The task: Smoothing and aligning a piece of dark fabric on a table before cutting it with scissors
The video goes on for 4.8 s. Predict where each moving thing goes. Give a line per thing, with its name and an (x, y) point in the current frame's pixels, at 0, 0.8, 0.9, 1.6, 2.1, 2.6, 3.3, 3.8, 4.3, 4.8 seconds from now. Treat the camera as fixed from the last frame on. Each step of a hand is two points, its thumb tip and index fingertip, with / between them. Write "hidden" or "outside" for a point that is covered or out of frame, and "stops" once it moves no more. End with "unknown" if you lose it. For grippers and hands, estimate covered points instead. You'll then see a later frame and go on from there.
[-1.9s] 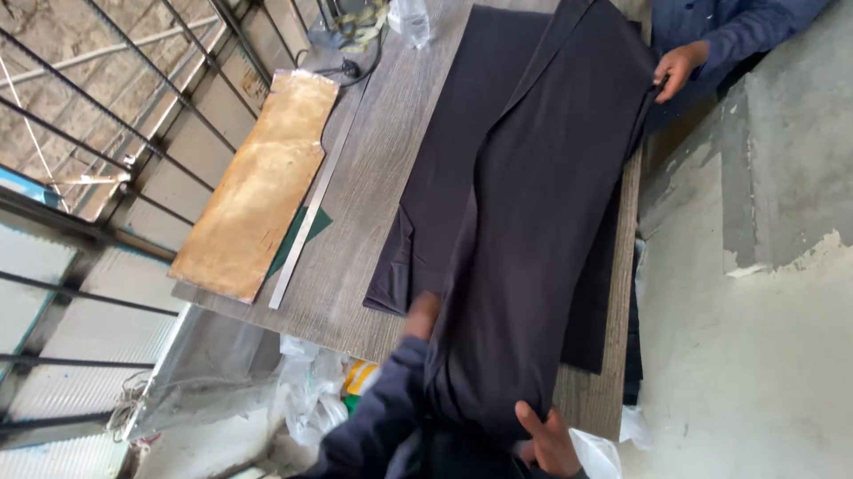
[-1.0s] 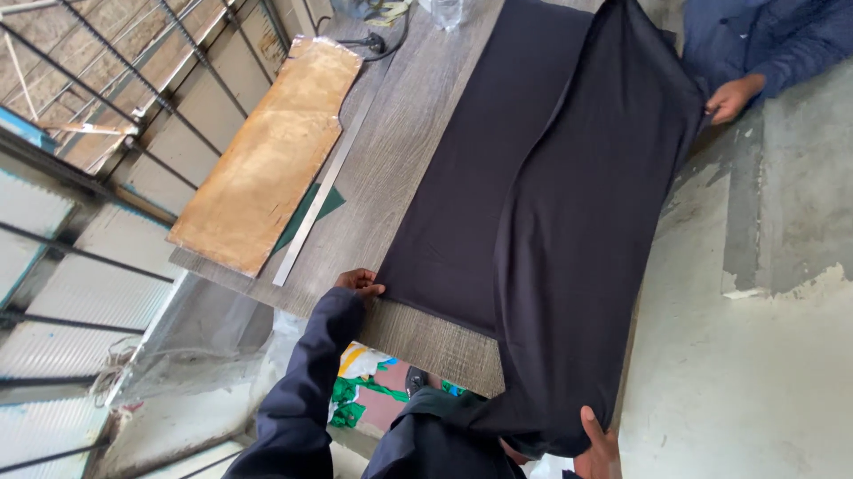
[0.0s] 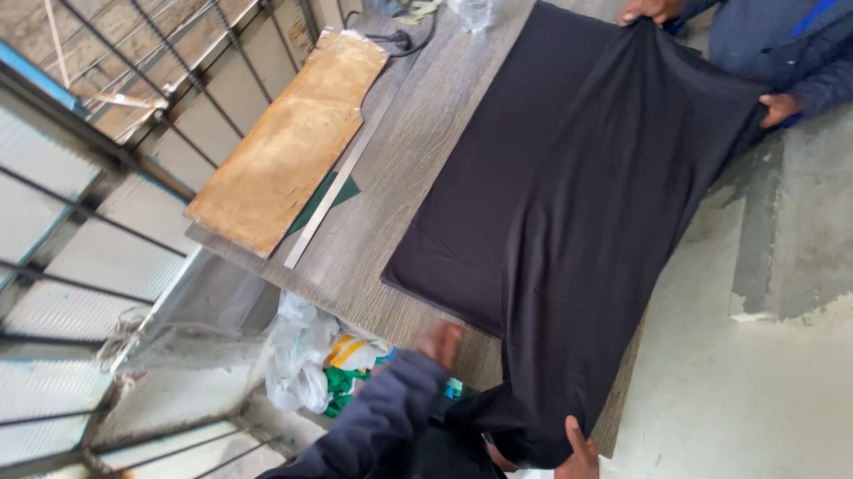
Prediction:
dark fabric: (573, 213) (576, 218) (577, 221) (529, 200) (537, 204) (536, 202) (542, 197) (541, 191) (540, 197) (539, 204)
left hand: (442, 319)/(449, 314) (514, 367)/(523, 370) (493, 344)/(500, 348) (346, 268)/(347, 275) (369, 259)/(365, 261) (375, 267)/(370, 268) (383, 278)/(376, 282) (377, 278)/(372, 283) (377, 279)/(369, 284) (376, 284)/(365, 291)
right hand: (574, 422)/(572, 416) (550, 426)/(548, 402) (562, 427)/(558, 405) (586, 394)/(580, 373) (607, 360)/(605, 358) (608, 374)/(612, 374) (596, 383)/(603, 384) (594, 381)/(600, 381) (595, 377)/(600, 378) (577, 382)/(584, 401)

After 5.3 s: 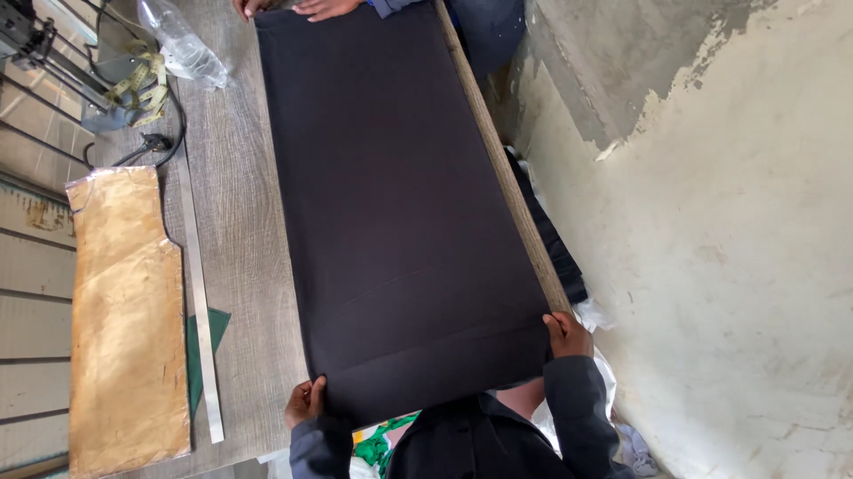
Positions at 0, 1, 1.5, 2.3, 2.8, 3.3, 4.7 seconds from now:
dark fabric: (397, 200) (362, 164) (365, 157) (364, 164) (353, 169) (324, 177) (338, 186)
left hand: (322, 380)/(316, 388) (356, 274)/(332, 255) (305, 272)/(281, 262) (299, 272)/(277, 263) (317, 327)/(307, 331) (302, 338)/(304, 339) (330, 370)/(329, 376)
right hand: (547, 317)/(551, 316) (419, 267)/(426, 240) (411, 251)/(418, 220) (481, 192)/(504, 173) (331, 284)/(331, 254) (324, 286)/(322, 259) (322, 288)/(322, 262)

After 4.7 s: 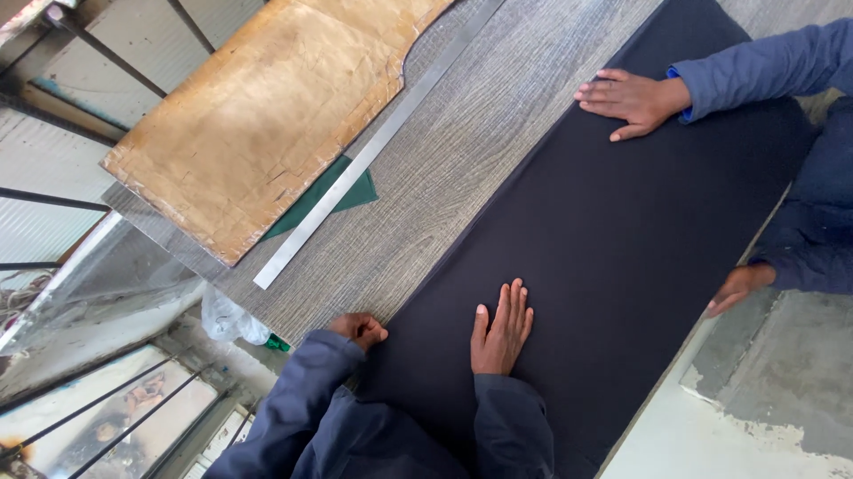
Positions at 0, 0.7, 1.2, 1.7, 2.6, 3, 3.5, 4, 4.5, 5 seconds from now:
dark fabric: (593, 253) (613, 250) (613, 244) (597, 287) (581, 318) (596, 358) (599, 362) (579, 348) (598, 360) (598, 370)
left hand: (385, 335)/(378, 336) (463, 262)/(452, 260) (450, 265)/(434, 264) (442, 257)/(427, 256) (337, 304)/(326, 308) (405, 395)/(402, 378) (364, 345)/(359, 339) (356, 327)/(347, 322) (370, 351)/(363, 349) (390, 389)/(377, 390)
right hand: (481, 308)/(505, 288) (482, 309)/(507, 288) (484, 308)/(507, 287) (493, 334)/(522, 312) outside outside/(543, 469) outside outside outside outside

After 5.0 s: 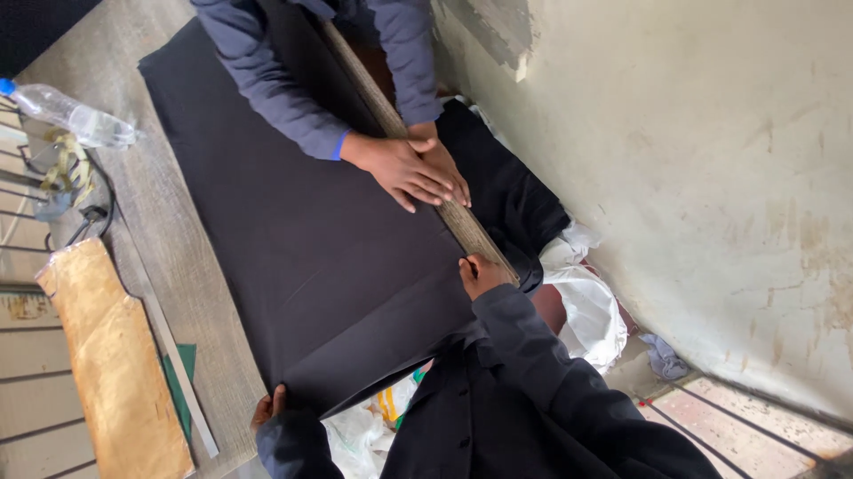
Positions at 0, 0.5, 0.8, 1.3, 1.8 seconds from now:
dark fabric: (320, 213) (300, 200) (308, 208) (302, 199) (302, 199)
left hand: (279, 388)/(283, 397) (311, 349)/(307, 339) (350, 299)/(330, 283) stops
right hand: (461, 263)/(464, 264) (441, 270)/(435, 258) (343, 313)/(338, 292) (392, 249)/(390, 219) (488, 239)/(489, 213)

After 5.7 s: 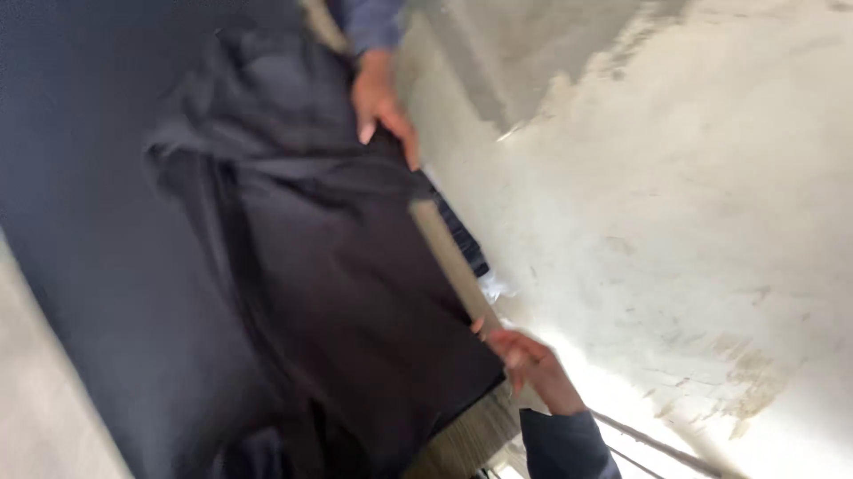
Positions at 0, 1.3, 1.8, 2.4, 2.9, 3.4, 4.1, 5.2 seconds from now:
dark fabric: (273, 253) (282, 255) (271, 268) (271, 275) (273, 319) (281, 306) (299, 308) (345, 367)
right hand: (506, 350)/(494, 336) (514, 369)/(523, 373) (512, 370)/(511, 364) (514, 351)/(516, 346) (517, 355)/(512, 346) (516, 354)/(510, 345) (516, 354)/(513, 347) (513, 360)/(513, 357)

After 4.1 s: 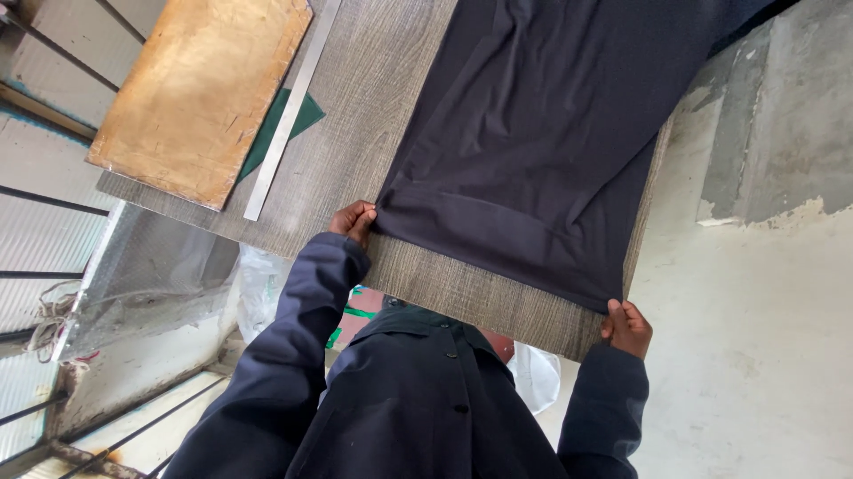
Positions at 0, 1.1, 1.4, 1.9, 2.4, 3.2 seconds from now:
dark fabric: (540, 120) (520, 183) (519, 188) (515, 188) (515, 185) (521, 171)
left hand: (377, 209)/(380, 212) (373, 213)/(375, 217) (371, 214)/(375, 218) (374, 221)/(368, 217) stops
right hand: (613, 302)/(612, 300) (607, 304)/(606, 305) (605, 300)/(605, 302) (604, 300)/(611, 305) (609, 302)/(613, 313) (596, 297)/(608, 303)

